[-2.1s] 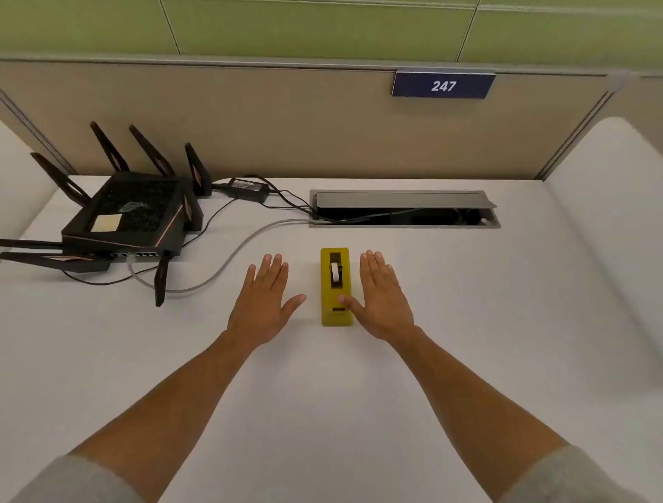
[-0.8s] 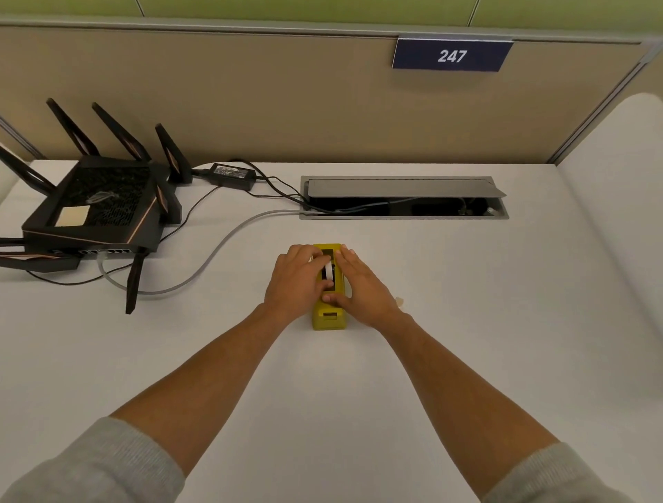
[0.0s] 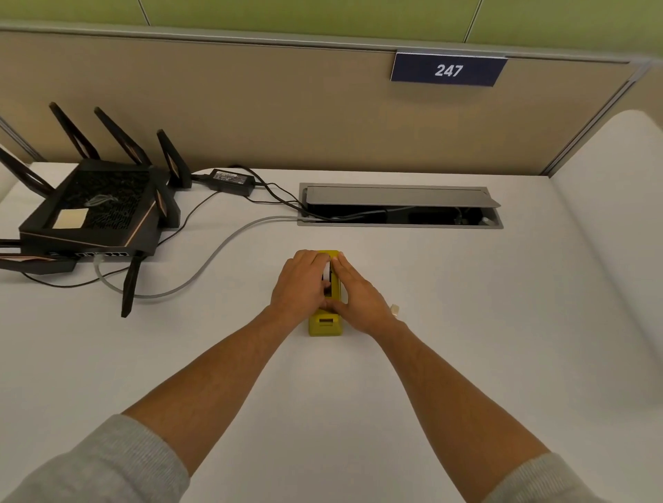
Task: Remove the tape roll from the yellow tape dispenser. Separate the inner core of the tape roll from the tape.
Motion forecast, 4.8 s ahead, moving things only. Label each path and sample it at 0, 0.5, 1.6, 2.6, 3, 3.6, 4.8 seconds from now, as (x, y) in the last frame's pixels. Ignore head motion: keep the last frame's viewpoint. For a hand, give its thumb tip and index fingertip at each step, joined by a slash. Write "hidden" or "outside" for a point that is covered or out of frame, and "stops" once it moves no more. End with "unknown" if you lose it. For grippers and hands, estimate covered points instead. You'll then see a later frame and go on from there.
white tape roll: (326, 273) (327, 271) (314, 303) (284, 326) (274, 322) (271, 314) (267, 318)
black inner core spindle: hidden hidden (307, 304) (276, 326) (266, 321) (257, 310) (224, 304)
left hand: (331, 285)/(328, 257) (330, 283)/(327, 259) (312, 319)/(317, 290) (276, 332)/(277, 313) (263, 327)/(267, 310) (264, 317)/(264, 302) (223, 311)/(223, 291)
right hand: (316, 299)/(333, 253) (314, 299)/(332, 254) (311, 311)/(311, 292) (281, 328)/(288, 319) (271, 323)/(277, 316) (265, 312)/(270, 310) (252, 325)/(270, 304)

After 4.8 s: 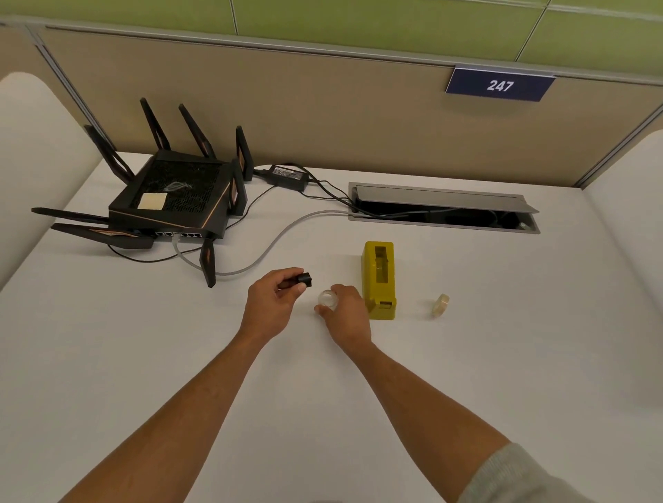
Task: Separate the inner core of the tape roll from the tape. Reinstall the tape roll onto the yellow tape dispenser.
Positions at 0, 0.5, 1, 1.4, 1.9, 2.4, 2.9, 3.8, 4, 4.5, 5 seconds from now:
black inner core spindle: (300, 280) (302, 280) (339, 282) (354, 283) (355, 285) (376, 283) (383, 286) (383, 287) (383, 285) (385, 264) (382, 254)
yellowish clear tape roll: (441, 305) (441, 305) (441, 305) (441, 305) (443, 300) (408, 284) (391, 285) (389, 285) (388, 286) (388, 266) (385, 257)
left hand: (301, 286)/(300, 269) (302, 286)/(303, 270) (339, 289)/(340, 273) (354, 290)/(355, 273) (356, 292)/(356, 275) (375, 292)/(376, 274) (383, 294)/(384, 280) (386, 293)/(386, 277) (385, 289)/(386, 274) (384, 273)/(387, 255) (382, 259)/(388, 246)
right hand: (317, 304)/(331, 287) (318, 302)/(334, 281) (413, 278)/(413, 275) (457, 296)/(459, 315) (439, 297)/(443, 313) (405, 285)/(404, 292) (389, 291)/(394, 286) (389, 288)/(388, 274) (401, 288)/(388, 272) (397, 271)/(398, 252) (393, 258)/(392, 249)

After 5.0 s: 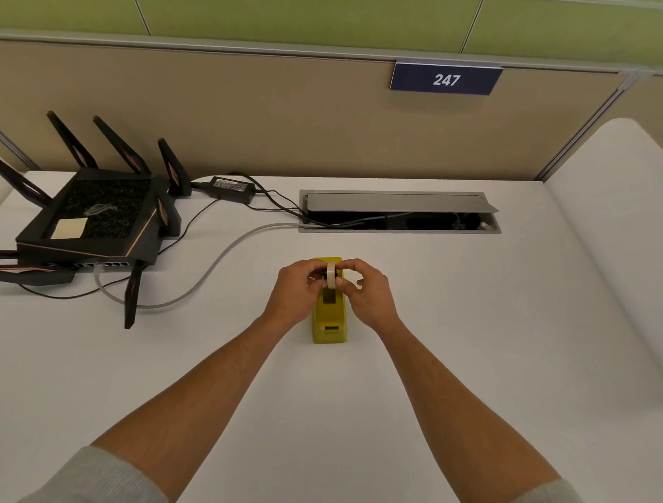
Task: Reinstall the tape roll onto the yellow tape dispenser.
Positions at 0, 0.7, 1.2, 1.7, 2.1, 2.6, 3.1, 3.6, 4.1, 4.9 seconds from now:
left hand: (324, 280)/(331, 264) (323, 279)/(326, 268) (321, 286)/(323, 268) (327, 296)/(326, 266) stops
right hand: (338, 277)/(337, 266) (336, 279)/(335, 266) (336, 283)/(337, 269) (333, 285)/(332, 268) (332, 291)/(330, 279) (334, 293)/(335, 291) (336, 289)/(332, 285) (338, 290)/(336, 287) (332, 289)/(331, 286) (334, 294)/(334, 288)

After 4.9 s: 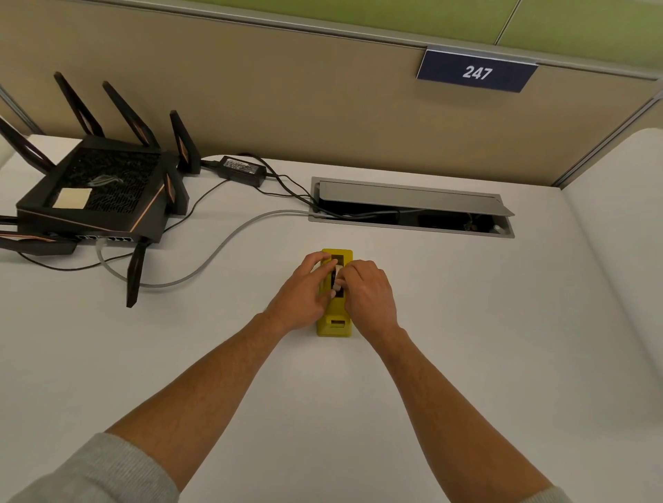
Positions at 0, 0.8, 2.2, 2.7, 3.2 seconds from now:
right hand: (342, 288)/(343, 281) (344, 301)/(343, 304) (337, 352)/(341, 346) (338, 341)/(340, 336) (335, 341)/(340, 338)

